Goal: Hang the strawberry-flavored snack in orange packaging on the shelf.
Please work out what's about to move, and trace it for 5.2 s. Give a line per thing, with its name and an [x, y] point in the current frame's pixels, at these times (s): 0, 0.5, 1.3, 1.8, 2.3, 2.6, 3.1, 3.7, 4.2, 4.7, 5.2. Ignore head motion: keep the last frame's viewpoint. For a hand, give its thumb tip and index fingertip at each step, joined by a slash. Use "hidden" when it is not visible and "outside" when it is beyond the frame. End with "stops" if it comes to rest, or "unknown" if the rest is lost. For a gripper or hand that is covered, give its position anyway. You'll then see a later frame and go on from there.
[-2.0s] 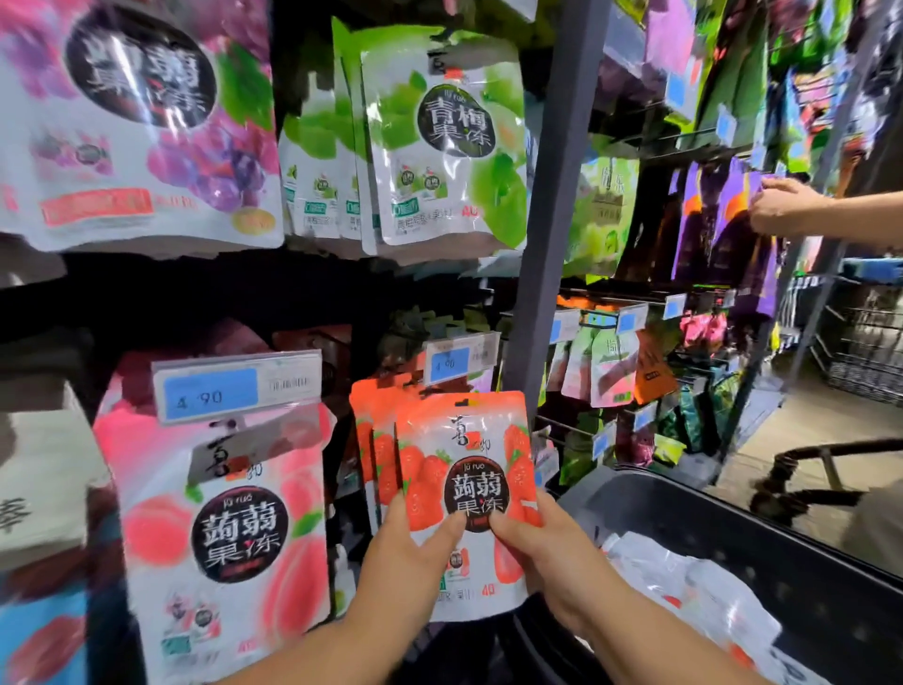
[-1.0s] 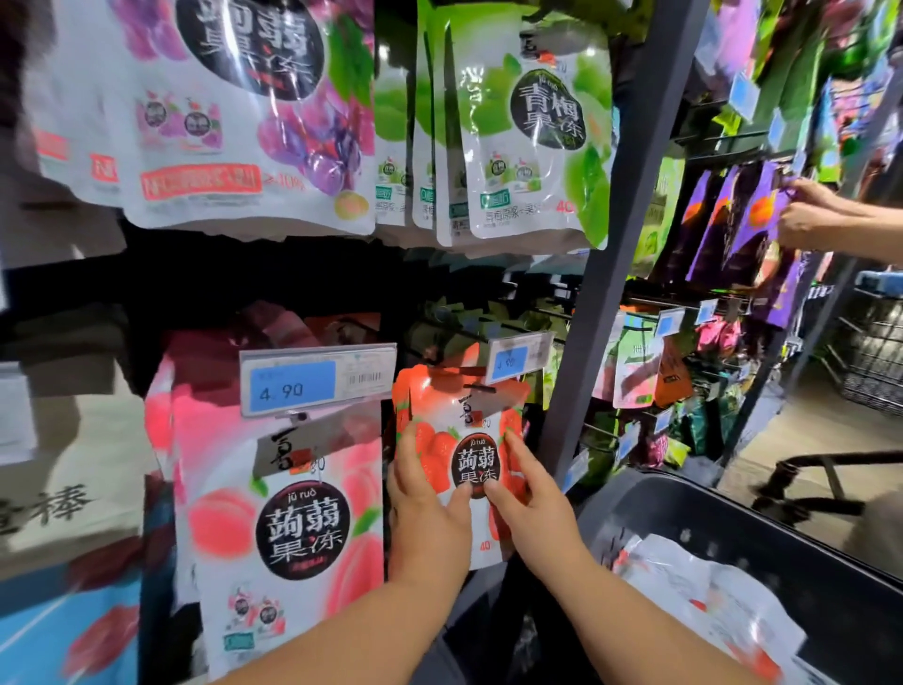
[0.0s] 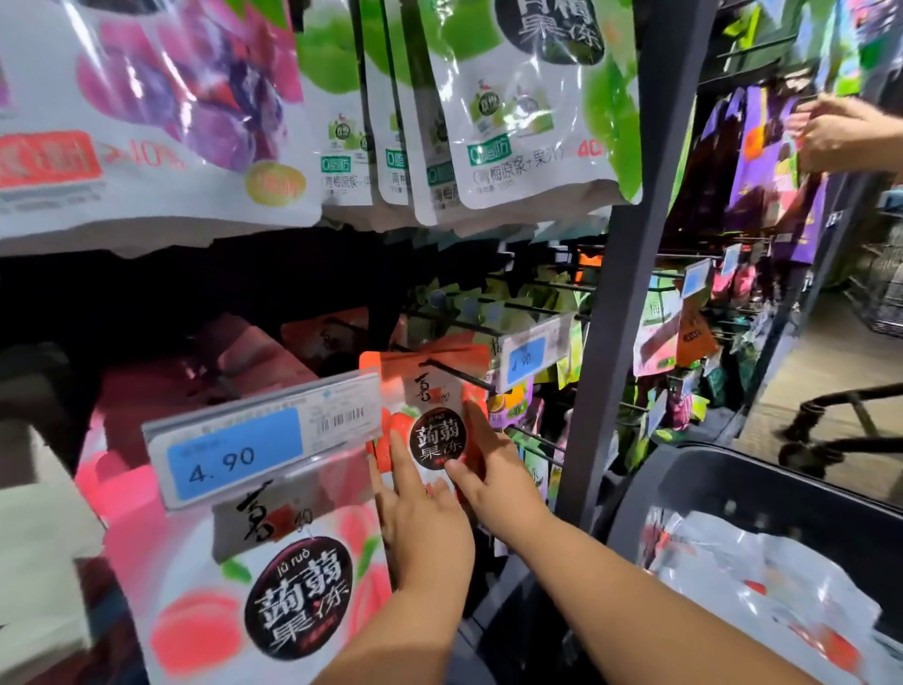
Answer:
orange strawberry jelly pouch: [436, 445] [451, 453] [465, 456] stops
orange strawberry jelly pouch: hidden hidden [739, 624] [760, 644] [744, 612] [727, 608] [723, 592] [792, 527] [675, 517] [644, 517] [645, 520]
left hand: [436, 474]/[389, 418] [485, 506]/[431, 444] [720, 641]/[654, 658] [722, 642]/[649, 657] [725, 646]/[660, 664] [727, 651]/[658, 662] [729, 650]/[663, 665] [754, 654]/[693, 660] [736, 567]/[715, 541] [662, 556]/[660, 546] [662, 561]/[662, 560]
right hand: [445, 458]/[467, 387] [594, 540]/[579, 514] outside/[754, 636] [778, 654]/[816, 632] [822, 626]/[840, 623] outside/[790, 600] [755, 632]/[737, 589] [878, 548]/[848, 547] [744, 515]/[711, 513] [720, 605]/[720, 572] [710, 636]/[735, 605]

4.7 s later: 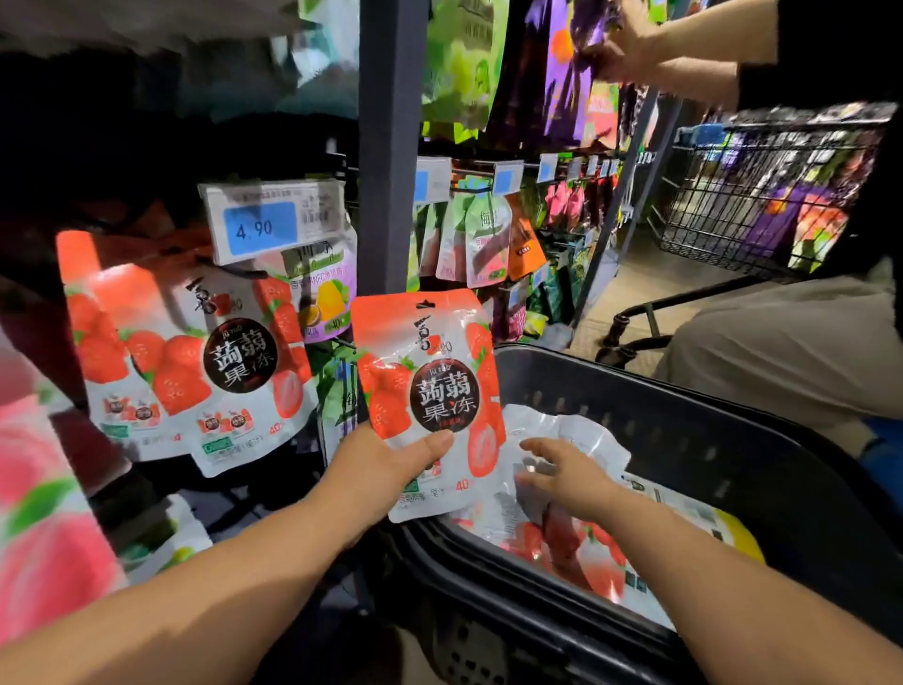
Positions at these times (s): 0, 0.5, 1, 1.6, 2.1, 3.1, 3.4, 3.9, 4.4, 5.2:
orange strawberry jelly pouch: [435, 404] [435, 407] [438, 410] [456, 419] [450, 424] [434, 404] [407, 399] [311, 400] [184, 436] [140, 478]
orange strawberry jelly pouch: [543, 487] [543, 487] [552, 488] [559, 464] [547, 465] [544, 411] [578, 381] [435, 420] [315, 451] [309, 400]
left hand: [447, 436]/[445, 427] [448, 441]/[445, 439] [450, 441]/[448, 441] [468, 451]/[467, 447] [458, 462]/[451, 464] [448, 436]/[444, 422] [426, 422]/[415, 410] [372, 422]/[365, 439] [289, 480]/[263, 449] [153, 510]/[103, 430]
right hand: [514, 474]/[519, 449] [506, 501]/[528, 472] [600, 451]/[598, 448] [570, 500]/[598, 479] [538, 493]/[542, 460] [585, 396]/[579, 415] [614, 366]/[591, 378] [495, 391]/[474, 423] [330, 487]/[359, 401] [334, 414]/[337, 370]

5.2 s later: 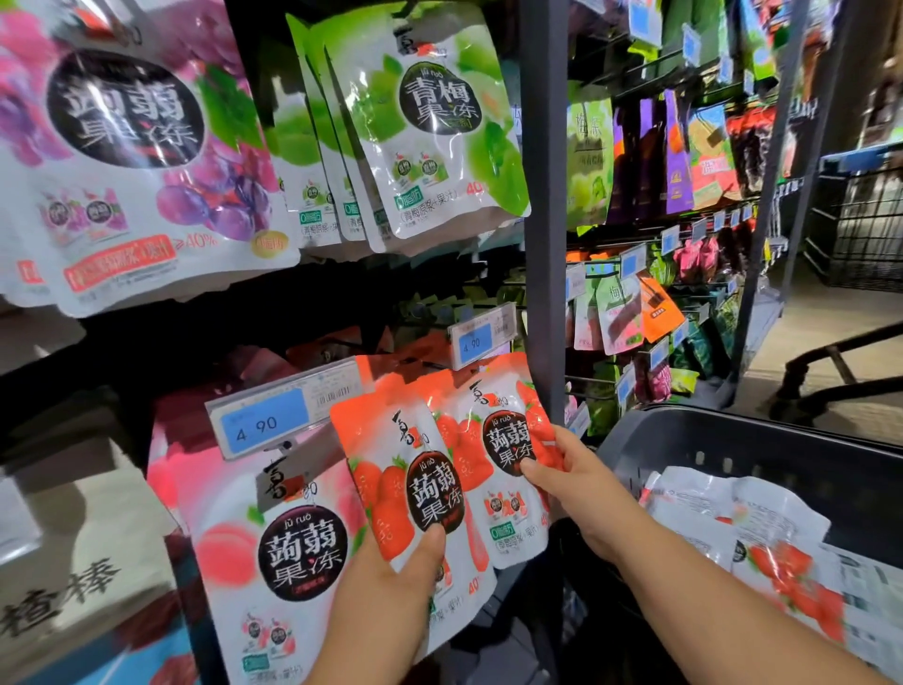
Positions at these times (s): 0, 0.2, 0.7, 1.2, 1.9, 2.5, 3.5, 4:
orange strawberry jelly pouch: [420, 503] [408, 516] [414, 512] [430, 504] [495, 471] [486, 454] [446, 438] [450, 445]
orange strawberry jelly pouch: [504, 455] [496, 449] [478, 442] [486, 441] [413, 432] [413, 432] hidden hidden
left hand: [438, 520]/[403, 472] [427, 537]/[383, 481] [424, 530]/[407, 498] [444, 525]/[429, 497] [504, 499]/[503, 477] [490, 470]/[474, 452] [448, 472]/[387, 441] [445, 477]/[403, 428]
right hand: [520, 466]/[518, 432] [515, 458]/[513, 428] [485, 450]/[486, 419] [509, 447]/[500, 426] [517, 484]/[533, 446] [511, 465]/[518, 427] [463, 444]/[478, 406] [496, 464]/[505, 438]

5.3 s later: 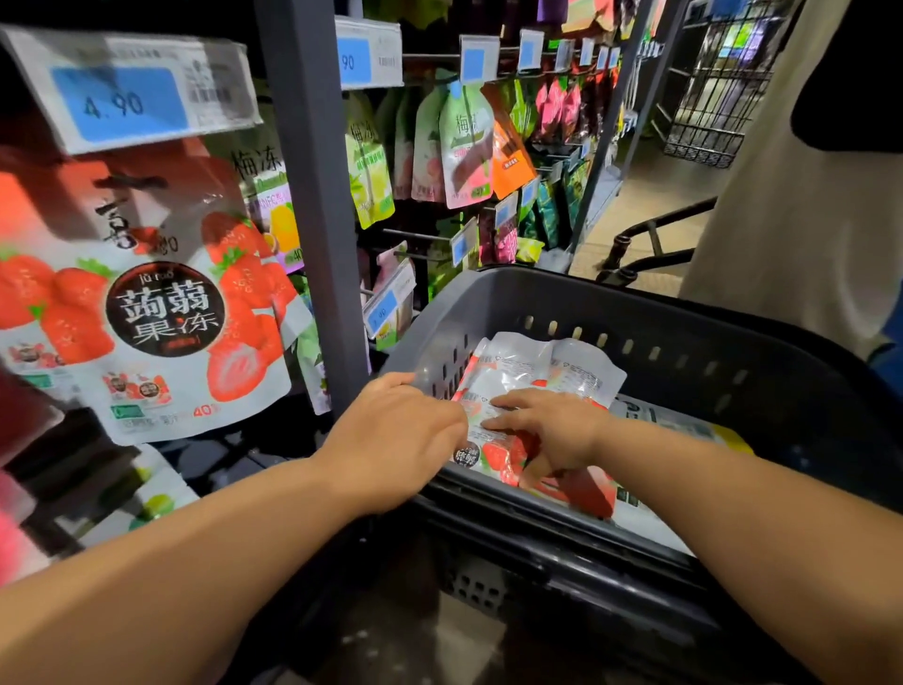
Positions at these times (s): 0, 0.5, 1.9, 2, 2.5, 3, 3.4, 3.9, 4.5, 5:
orange strawberry jelly pouch: [519, 417] [531, 424] [571, 366] [576, 369] [518, 326] [409, 322] [408, 333] [406, 336] [406, 327] [407, 328]
orange strawberry jelly pouch: hidden hidden hidden hidden hidden hidden [529, 412] [529, 418] [557, 400] [503, 413]
left hand: [458, 411]/[455, 437] [463, 420]/[451, 441] [458, 426]/[445, 444] [460, 424]/[446, 441] [493, 407]/[470, 413] [422, 371]/[420, 367] [419, 378]/[403, 398] [422, 376]/[410, 385] [414, 369]/[405, 354] [415, 369]/[403, 357]
right hand: [519, 480]/[482, 417] [526, 465]/[504, 428] [612, 337]/[628, 345] [614, 331]/[626, 338] [572, 291]/[573, 311] [509, 367]/[516, 367] [532, 474]/[511, 433] [523, 441]/[520, 445] [592, 316]/[587, 329] [535, 361]/[543, 363]

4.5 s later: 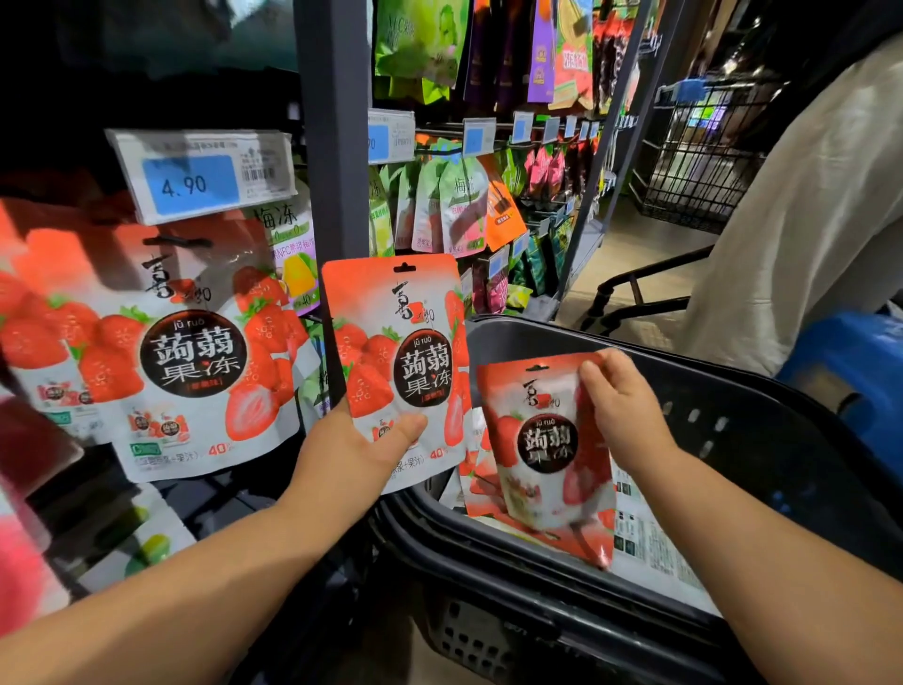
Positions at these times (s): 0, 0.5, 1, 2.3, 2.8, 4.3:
orange strawberry jelly pouch: [411, 371] [412, 373] [412, 373] [255, 370] [144, 405] [181, 361]
orange strawberry jelly pouch: [547, 442] [497, 454] [493, 455] [415, 381] [341, 414] [325, 405]
left hand: [417, 411]/[409, 397] [418, 411]/[407, 399] [418, 413]/[409, 401] [365, 422]/[291, 376] [188, 430]/[162, 397] [183, 374]/[159, 379]
right hand: [579, 363]/[575, 376] [526, 404]/[534, 406] [484, 454]/[490, 423] [423, 344]/[438, 355] [361, 408]/[373, 373] [351, 379]/[344, 354]

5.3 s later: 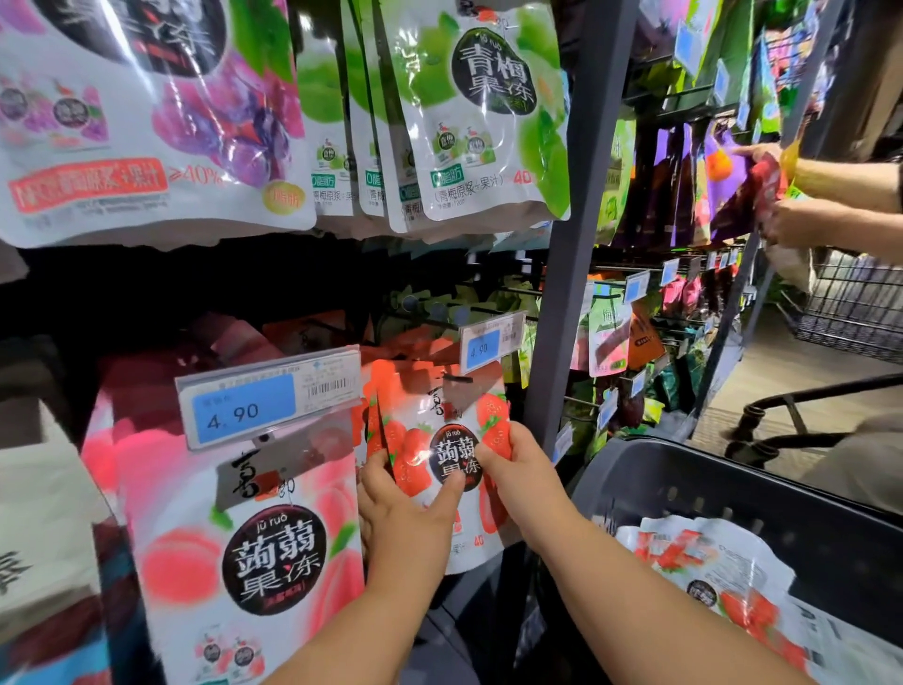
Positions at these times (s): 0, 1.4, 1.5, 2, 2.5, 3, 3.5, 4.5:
orange strawberry jelly pouch: [451, 463] [409, 435] [407, 435] [416, 435] stops
orange strawberry jelly pouch: [713, 582] [713, 582] [713, 582] [713, 582] [713, 582] [729, 595] [723, 552] [683, 509]
left hand: [459, 470]/[385, 445] [403, 448]/[344, 402] [404, 461]/[360, 398] [549, 533]/[550, 515] [647, 577]/[603, 590] [644, 578]/[602, 600] [640, 579]/[601, 601] [655, 578]/[649, 547]
right hand: [478, 444]/[476, 436] [426, 437]/[453, 402] [428, 443]/[448, 419] [588, 499]/[599, 520] [711, 675]/[685, 596] [710, 631]/[691, 611] [737, 538]/[730, 552] [688, 414]/[665, 423]

